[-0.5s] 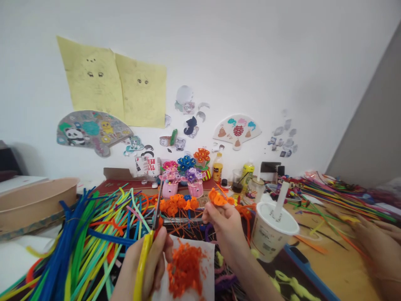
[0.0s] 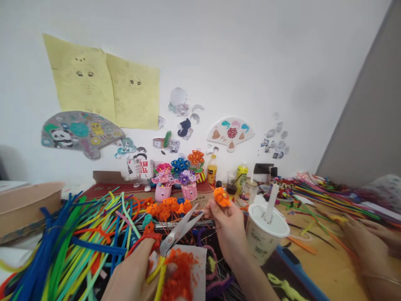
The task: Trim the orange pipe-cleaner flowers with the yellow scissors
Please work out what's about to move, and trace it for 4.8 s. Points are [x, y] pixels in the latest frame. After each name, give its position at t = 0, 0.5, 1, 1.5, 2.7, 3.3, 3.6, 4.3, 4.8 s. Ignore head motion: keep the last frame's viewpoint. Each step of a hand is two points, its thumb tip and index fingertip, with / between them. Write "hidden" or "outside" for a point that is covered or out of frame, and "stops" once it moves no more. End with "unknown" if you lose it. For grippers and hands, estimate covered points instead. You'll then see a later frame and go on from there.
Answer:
yellow and red handled scissors: [153, 249] [165, 255] [165, 255] [166, 254] [166, 254] [166, 254] [165, 256] [150, 243] [142, 242]
orange pipe-cleaner flower: [221, 197] [224, 197] [225, 198] [225, 197] [219, 195] [219, 196] [218, 196] [207, 201] [206, 204]
right hand: [210, 201]/[212, 205] [214, 200]/[215, 204] [214, 201]/[216, 206] [214, 201]/[216, 204] [210, 201]/[210, 200] [209, 201]/[209, 201] [209, 201]/[209, 201] [199, 206]/[199, 212] [184, 226]/[185, 229]

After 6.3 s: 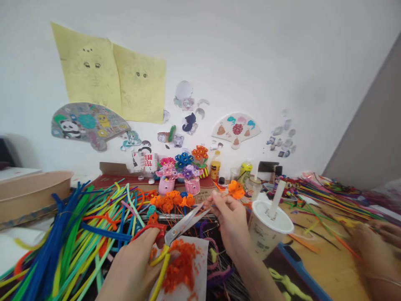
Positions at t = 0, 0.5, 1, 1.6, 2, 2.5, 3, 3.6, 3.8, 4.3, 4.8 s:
yellow and red handled scissors: [168, 242] [169, 242] [169, 243] [162, 237] [152, 229] [163, 238] [167, 243] [168, 243] [168, 244] [162, 237] [165, 241]
orange pipe-cleaner flower: [236, 190] [237, 190] [236, 191] [241, 192] [240, 187] [243, 190] [246, 193] stops
left hand: [168, 247]/[161, 251] [172, 247]/[163, 254] [170, 251]/[163, 259] [164, 242]/[160, 248] [155, 238]/[150, 226] [164, 243]/[158, 235] [167, 250]/[163, 242] [168, 252]/[163, 251] [168, 254]/[162, 261] [165, 247]/[161, 258] [165, 249]/[162, 238]
right hand: [213, 193]/[217, 208] [216, 192]/[215, 204] [216, 192]/[215, 204] [218, 192]/[222, 208] [219, 192]/[220, 206] [218, 193]/[218, 201] [219, 194]/[221, 203] [220, 195]/[222, 202] stops

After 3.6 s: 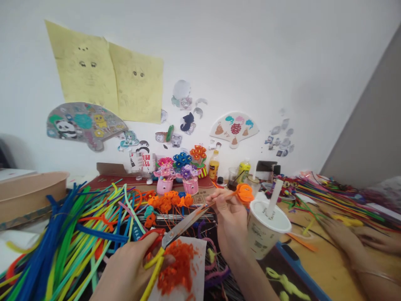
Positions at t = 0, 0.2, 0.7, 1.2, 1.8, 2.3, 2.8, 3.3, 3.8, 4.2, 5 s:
yellow and red handled scissors: [165, 244] [165, 245] [159, 239] [162, 242] [165, 245] [164, 246] [159, 239] [165, 244] [166, 245] [165, 246] [151, 235]
orange pipe-cleaner flower: [244, 193] [244, 193] [244, 193] [245, 195] [244, 195] [243, 195] [241, 195] [241, 195] [241, 195] [241, 195] [220, 200]
left hand: [165, 254]/[160, 252] [165, 256]/[159, 262] [162, 248]/[158, 260] [162, 250]/[160, 239] [165, 258]/[160, 259] [166, 257]/[157, 267] [161, 250]/[159, 252] [168, 256]/[160, 263] [169, 256]/[161, 265] [171, 257]/[160, 268] [167, 231]/[173, 257]
right hand: [217, 195]/[219, 202] [217, 195]/[218, 201] [218, 194]/[219, 200] [217, 194]/[218, 199] [217, 196]/[219, 204] [217, 195]/[218, 203] [215, 195]/[216, 201] [215, 196]/[216, 202] [215, 196]/[215, 199] [214, 196]/[216, 199] [195, 208]/[199, 219]

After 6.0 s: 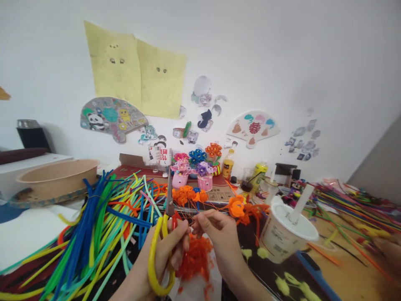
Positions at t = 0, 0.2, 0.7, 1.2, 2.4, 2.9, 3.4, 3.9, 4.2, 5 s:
yellow and red handled scissors: [168, 217] [169, 212] [188, 233] [192, 237] [188, 238] [188, 237] [189, 237] [188, 238] [188, 238] [181, 227]
orange pipe-cleaner flower: [237, 207] [246, 196] [276, 182] [281, 183] [281, 184] stops
left hand: [192, 219]/[188, 248] [182, 213]/[182, 235] [196, 243]/[190, 245] [201, 244]/[191, 254] [191, 245]/[190, 250] [194, 242]/[191, 250] [197, 239]/[194, 233] [191, 247]/[191, 250] [191, 245]/[190, 252] [186, 235]/[182, 237]
right hand: [198, 214]/[195, 222] [211, 203]/[210, 214] [240, 189]/[235, 197] [242, 188]/[235, 193] [241, 188]/[235, 193] [241, 188]/[236, 195] [240, 189]/[235, 195] [239, 188]/[233, 193] [240, 188]/[234, 193] [241, 186]/[236, 194]

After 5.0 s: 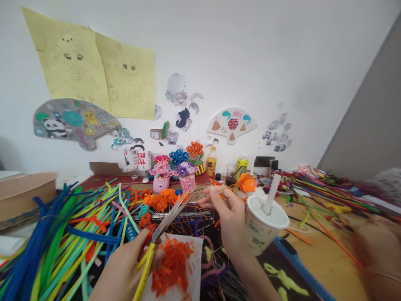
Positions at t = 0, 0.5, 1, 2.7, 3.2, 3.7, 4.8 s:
yellow and red handled scissors: [154, 240] [160, 245] [161, 246] [150, 236] [139, 236] [146, 239] hidden
orange pipe-cleaner flower: [247, 183] [245, 182] [244, 184] [224, 187] [200, 198] [194, 194] [182, 203]
left hand: [159, 248]/[156, 251] [166, 253]/[158, 253] [163, 252]/[159, 249] [166, 240]/[157, 259] [161, 234]/[154, 270] [170, 241]/[155, 269] unknown
right hand: [211, 187]/[208, 196] [208, 190]/[204, 195] [208, 190]/[204, 197] [191, 197]/[191, 211] [175, 209]/[174, 225] [168, 223]/[172, 218] [196, 192]/[194, 189]

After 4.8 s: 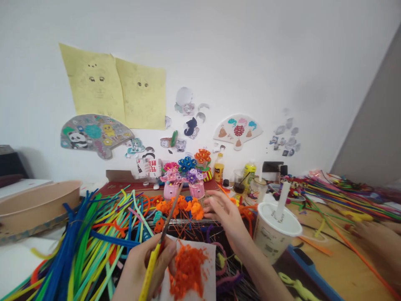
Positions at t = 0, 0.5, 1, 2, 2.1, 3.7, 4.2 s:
yellow and red handled scissors: hidden [147, 233] [156, 236] [167, 242] [167, 242] hidden [169, 244]
orange pipe-cleaner flower: [196, 209] [212, 211] [216, 198] stops
right hand: [210, 198]/[207, 196] [210, 203]/[204, 201] [218, 200]/[213, 185] [222, 201]/[213, 187] [221, 200]/[213, 187] [222, 199]/[215, 190] [223, 199]/[216, 190]

